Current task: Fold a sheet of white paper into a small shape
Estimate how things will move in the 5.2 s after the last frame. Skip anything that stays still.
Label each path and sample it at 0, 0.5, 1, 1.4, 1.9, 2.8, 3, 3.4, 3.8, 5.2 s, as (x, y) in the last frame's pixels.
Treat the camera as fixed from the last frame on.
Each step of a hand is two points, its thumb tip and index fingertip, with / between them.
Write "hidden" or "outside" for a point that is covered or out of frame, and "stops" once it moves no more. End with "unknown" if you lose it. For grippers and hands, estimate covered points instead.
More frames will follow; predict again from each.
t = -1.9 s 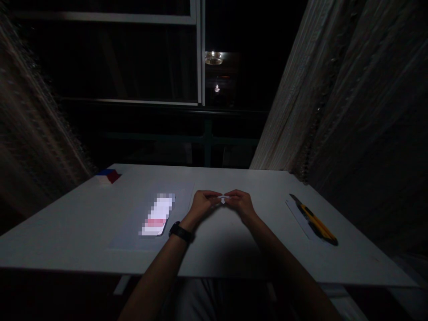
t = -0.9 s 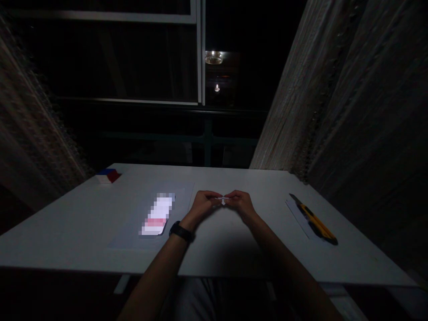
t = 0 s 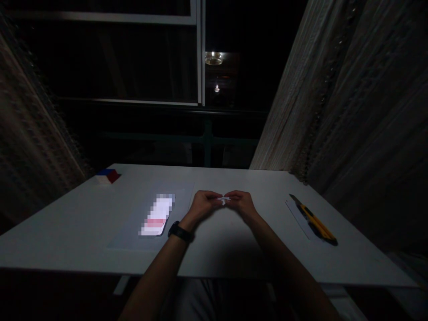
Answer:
left hand: (224, 202)/(222, 198) (223, 199)/(222, 197) (223, 198)/(223, 197) (221, 197)/(222, 196) (222, 197)/(222, 195) (220, 196)/(221, 196) stops

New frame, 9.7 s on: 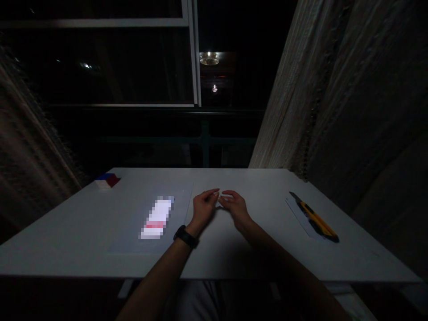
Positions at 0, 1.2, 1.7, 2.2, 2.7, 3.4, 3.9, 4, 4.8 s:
left hand: (219, 195)/(220, 190) (226, 197)/(222, 208) (223, 198)/(219, 205) (221, 197)/(218, 207) (222, 197)/(220, 205) (224, 196)/(222, 204) (222, 195)/(220, 203) (221, 194)/(218, 204) (217, 193)/(214, 192)
right hand: (219, 199)/(224, 194) (226, 200)/(231, 200) (223, 199)/(227, 193) (221, 205)/(221, 195) (222, 200)/(224, 206) (223, 197)/(225, 200) (222, 196)/(223, 200) (222, 196)/(223, 202) (221, 203)/(220, 196)

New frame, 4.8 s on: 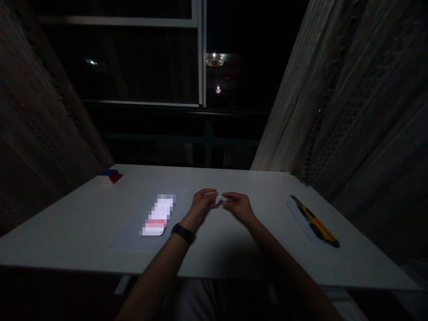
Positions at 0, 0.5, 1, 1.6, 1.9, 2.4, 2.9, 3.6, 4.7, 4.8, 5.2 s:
left hand: (219, 193)/(216, 192) (222, 197)/(219, 191) (223, 197)/(222, 199) (226, 203)/(224, 198) (225, 201)/(224, 200) (225, 204)/(224, 203) (225, 199)/(225, 203) (222, 194)/(222, 198) (222, 195)/(223, 199) (223, 195)/(223, 199) (223, 194)/(221, 203)
right hand: (222, 204)/(222, 196) (223, 201)/(224, 196) (225, 197)/(226, 193) stops

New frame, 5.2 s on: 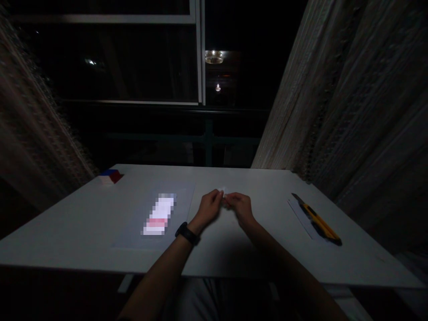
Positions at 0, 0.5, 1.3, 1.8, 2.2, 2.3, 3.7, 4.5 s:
right hand: (225, 195)/(225, 199) (227, 192)/(228, 203) (231, 192)/(229, 201) (234, 191)/(227, 198) (229, 191)/(229, 202) (230, 191)/(229, 202) (232, 190)/(229, 202) (229, 192)/(229, 202)

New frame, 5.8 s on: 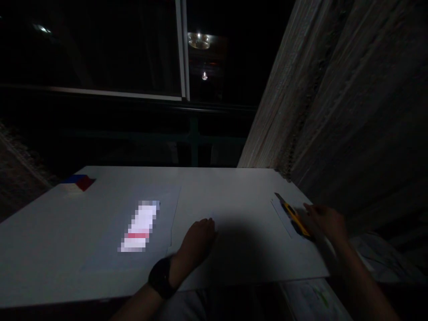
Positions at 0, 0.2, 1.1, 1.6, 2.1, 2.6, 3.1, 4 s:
black pen: hidden hidden hidden hidden (253, 207) (243, 203) (242, 184) (226, 199)
left hand: (214, 234)/(216, 227) (212, 239)/(215, 228) (219, 244)/(221, 226) (217, 242)/(222, 228) (217, 244)/(222, 229) (216, 243)/(222, 227) (201, 260)/(211, 246) (219, 242)/(225, 225)
right hand: (304, 205)/(305, 212) (290, 214)/(290, 211) (281, 212)/(280, 213) (280, 215)/(278, 209) (270, 209)/(268, 212) (252, 208)/(250, 204) (232, 189)/(236, 190) (212, 204)/(214, 208)

